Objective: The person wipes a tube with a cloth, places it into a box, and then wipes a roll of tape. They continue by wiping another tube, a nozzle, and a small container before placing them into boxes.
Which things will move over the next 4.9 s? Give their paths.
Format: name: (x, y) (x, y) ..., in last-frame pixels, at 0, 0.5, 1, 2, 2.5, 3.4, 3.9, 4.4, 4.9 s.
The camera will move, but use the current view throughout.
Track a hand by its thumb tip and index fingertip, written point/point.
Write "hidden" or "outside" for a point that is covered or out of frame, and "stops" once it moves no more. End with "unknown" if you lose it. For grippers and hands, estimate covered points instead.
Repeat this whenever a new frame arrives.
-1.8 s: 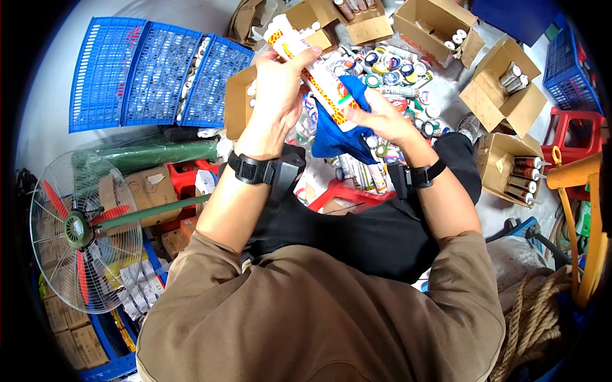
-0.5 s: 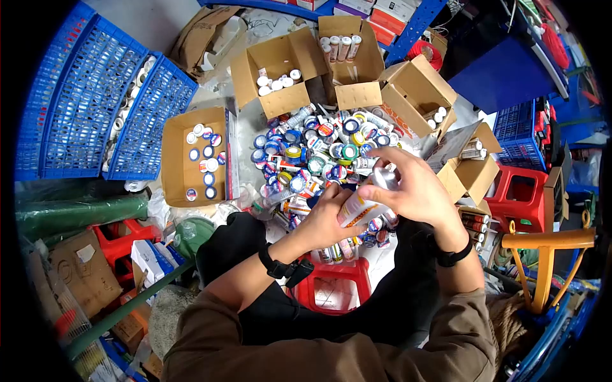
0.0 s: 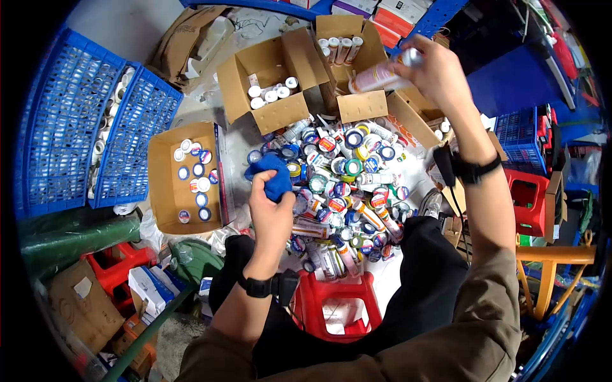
white and orange sealant tube: (382, 74) (347, 64) (339, 53) (341, 50) (339, 64) stops
blue cloth: (271, 175) (299, 157) (294, 141) (306, 163) (361, 207) outside outside outside outside
left hand: (290, 189)/(279, 175) (292, 172)/(297, 163) (289, 158)/(295, 149) (300, 180)/(308, 173) (337, 217)/(325, 193) outside outside outside outside
right hand: (393, 64)/(407, 46) (345, 55)/(356, 48) (332, 54)/(336, 44) (342, 49)/(348, 45) (403, 216)/(404, 208) outside outside outside outside

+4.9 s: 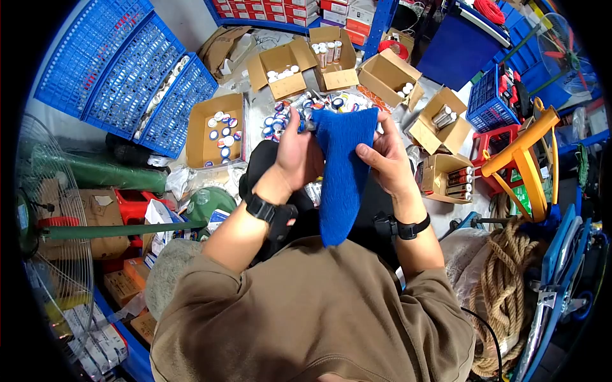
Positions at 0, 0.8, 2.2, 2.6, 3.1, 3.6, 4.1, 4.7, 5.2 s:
blue cloth: (343, 167) (333, 125) (391, 94) (387, 94) (380, 95) (387, 113) (385, 112) (383, 108) (362, 118)
tape roll with white and orange label: hidden hidden hidden hidden hidden (380, 111) (380, 103) (380, 100) (357, 113)
left hand: (296, 102)/(349, 117) (325, 122)/(324, 109) (335, 179)/(331, 174) (337, 178)/(333, 176) (370, 107)/(366, 98) (390, 119)/(391, 105) (381, 113)/(389, 91) (386, 115)/(377, 89) (365, 121)/(356, 102)
right hand: (358, 144)/(364, 110) (351, 126)/(360, 118) (409, 91)/(399, 85) (403, 90)/(393, 85) (372, 107)/(366, 97) (400, 96)/(388, 104) (386, 98)/(386, 92) (394, 98)/(384, 91) (376, 101)/(363, 105)

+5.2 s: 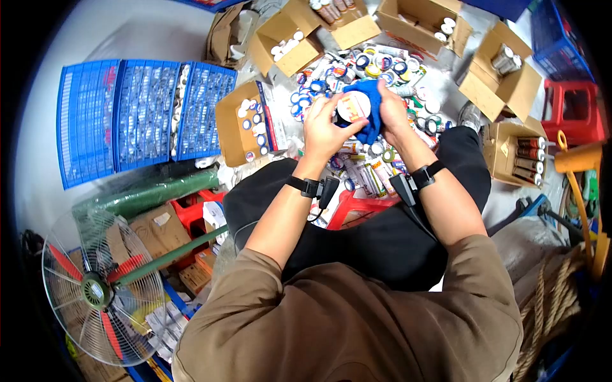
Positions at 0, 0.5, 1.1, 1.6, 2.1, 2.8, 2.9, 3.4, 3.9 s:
blue cloth: (366, 109) (377, 75) (393, 69) (385, 71) (356, 67) (389, 105) (393, 107) (396, 112) (389, 102)
tape roll with white and orange label: (353, 107) (232, 137) hidden hidden hidden hidden hidden hidden hidden
blue tape roll in clear wrap: hidden hidden (328, 121) (329, 124) (346, 99) (385, 106) (387, 114) (394, 117) (378, 108)
left hand: (364, 121)/(344, 94) (239, 131)/(247, 138) (334, 129)/(325, 114) (335, 129)/(325, 119) (362, 99)/(361, 80) (378, 110)/(370, 77) (384, 107)/(369, 86) (413, 124)/(403, 77) (394, 117)/(383, 79)
right hand: (382, 77)/(365, 87) (409, 67)/(383, 50) (431, 65)/(403, 49) (421, 65)/(396, 55) (356, 88)/(348, 69) (408, 78)/(384, 70) (410, 83)/(385, 70) (407, 84)/(391, 90) (405, 81)/(386, 83)

